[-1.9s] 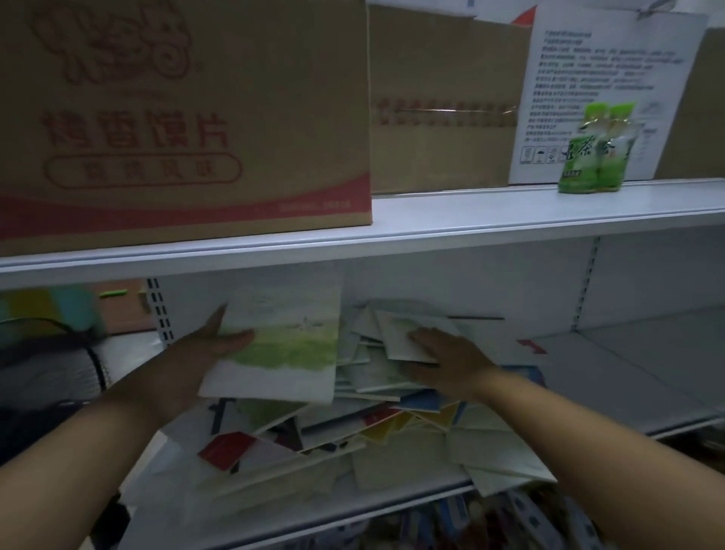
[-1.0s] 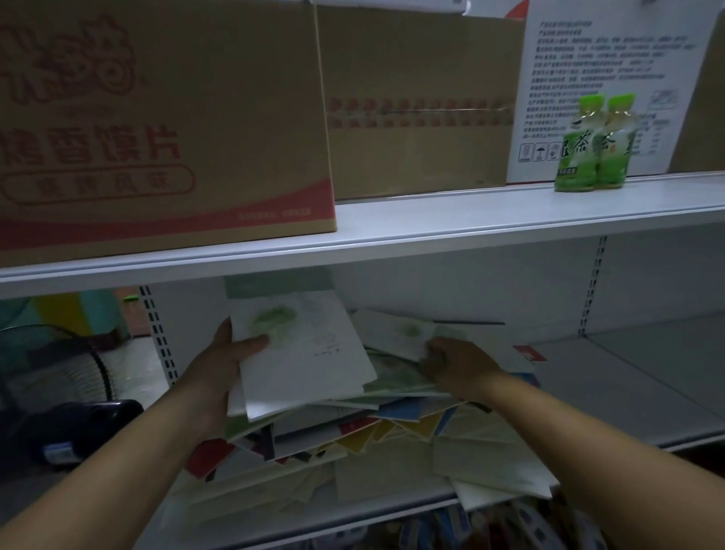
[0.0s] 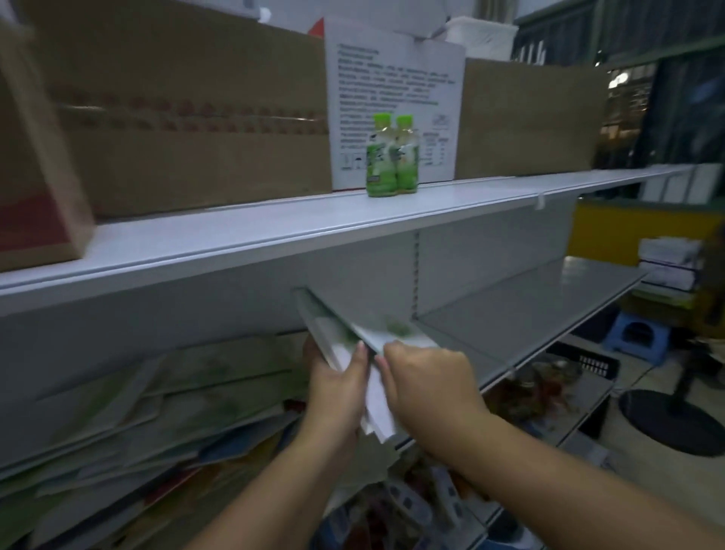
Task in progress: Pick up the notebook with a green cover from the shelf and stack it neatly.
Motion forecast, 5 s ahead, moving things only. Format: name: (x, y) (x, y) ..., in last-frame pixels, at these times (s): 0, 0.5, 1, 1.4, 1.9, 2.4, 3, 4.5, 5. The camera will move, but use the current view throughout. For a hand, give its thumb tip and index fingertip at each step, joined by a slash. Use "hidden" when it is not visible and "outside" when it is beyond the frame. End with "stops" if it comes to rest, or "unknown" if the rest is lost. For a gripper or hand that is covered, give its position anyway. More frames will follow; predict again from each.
bunch of white and mint-green notebooks: (365, 346) (553, 352) (612, 317) (650, 315) (683, 283) (684, 270) (650, 249) (597, 255) hidden
left hand: (364, 338)/(346, 329) (536, 345)/(512, 328) (566, 298)/(573, 292) (607, 293)/(607, 290) (633, 272)/(625, 275) (635, 251)/(644, 264) (620, 252)/(616, 246) (632, 255)/(586, 256) unknown
right hand: (384, 377)/(405, 385) (572, 356)/(578, 343) (626, 322)/(626, 319) (675, 320)/(673, 316) (724, 291)/outside (723, 264)/(714, 255) (676, 248)/(671, 247) (597, 254)/(592, 257) unknown

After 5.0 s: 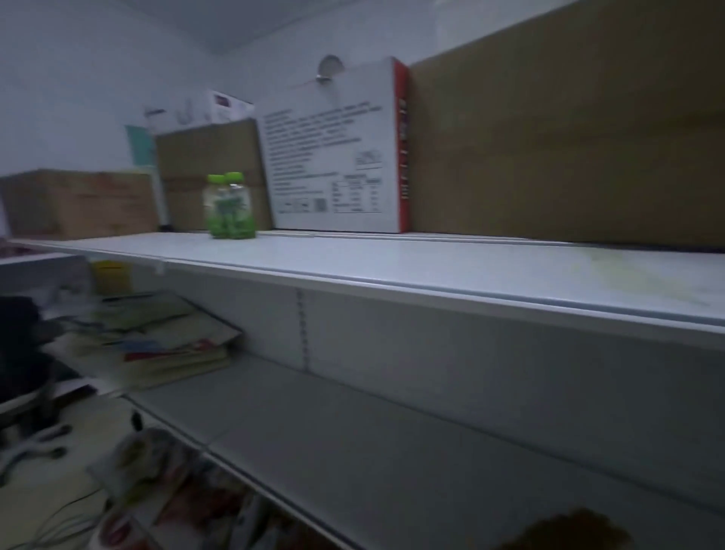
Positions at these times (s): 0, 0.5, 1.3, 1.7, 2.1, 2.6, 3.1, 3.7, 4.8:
bunch of notebooks with green meadow cover: hidden hidden hidden hidden (77, 287) (101, 291) (106, 288) (84, 287) (44, 300)

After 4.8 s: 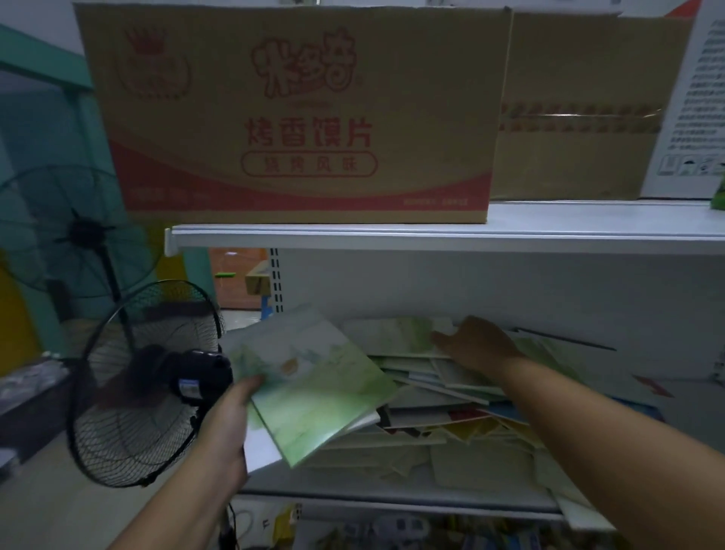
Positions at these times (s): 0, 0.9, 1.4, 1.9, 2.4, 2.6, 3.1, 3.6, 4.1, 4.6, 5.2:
bunch of notebooks with green meadow cover: (308, 383) (636, 362) outside outside outside outside outside outside outside hidden hidden
left hand: (268, 372)/(284, 378) (572, 335)/(575, 353) outside outside outside outside outside outside outside outside outside/(715, 414)
right hand: (430, 331)/(453, 333) (714, 378)/(701, 382) outside outside outside outside outside outside outside outside outside/(669, 383)

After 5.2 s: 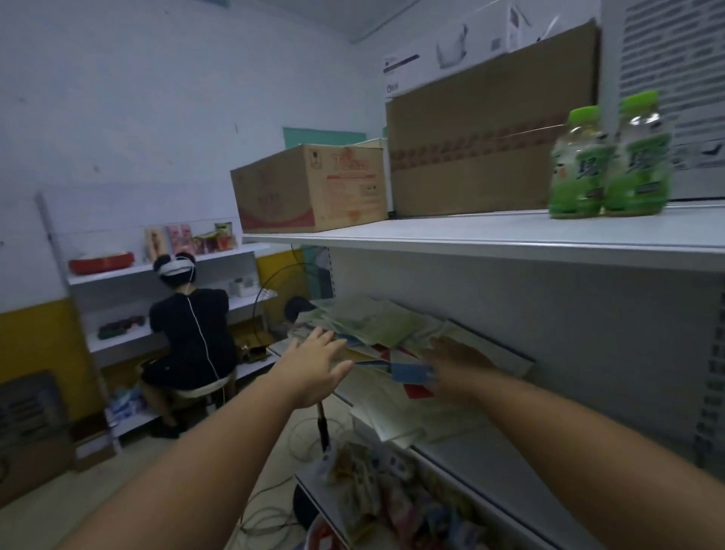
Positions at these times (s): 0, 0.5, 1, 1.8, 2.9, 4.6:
bunch of notebooks with pale landscape cover: (379, 321) (379, 321) (342, 306) (329, 310) (417, 345) hidden
left hand: (354, 358)/(347, 333) (314, 331)/(316, 332) (323, 294)/(330, 290) (291, 286)/(303, 297) (373, 314)/(385, 327) unknown
right hand: (422, 377)/(418, 345) (377, 331)/(376, 326) (316, 312)/(317, 301) (300, 320)/(292, 303) (355, 339)/(364, 357) unknown

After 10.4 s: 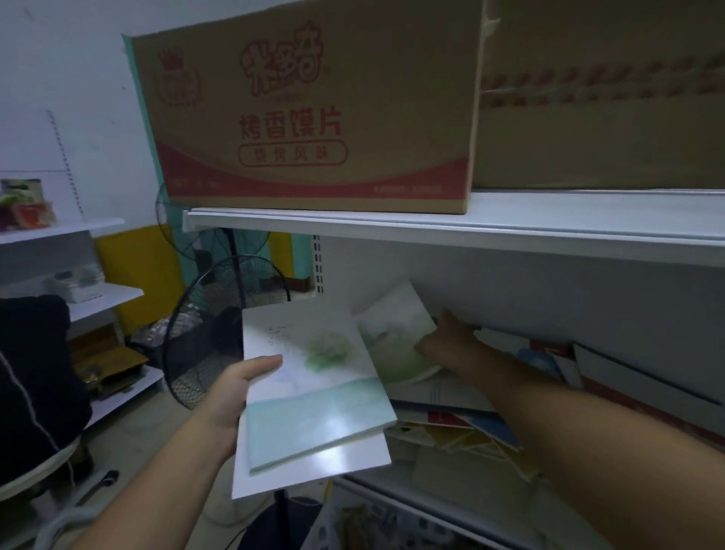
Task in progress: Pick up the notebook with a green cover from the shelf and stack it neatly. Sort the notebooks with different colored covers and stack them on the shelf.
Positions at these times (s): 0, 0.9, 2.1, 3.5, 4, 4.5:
bunch of green and white watercolor notebooks: (315, 386) outside hidden hidden hidden hidden
left hand: (284, 361)/(301, 363) outside unknown
right hand: (412, 346)/(425, 326) outside unknown

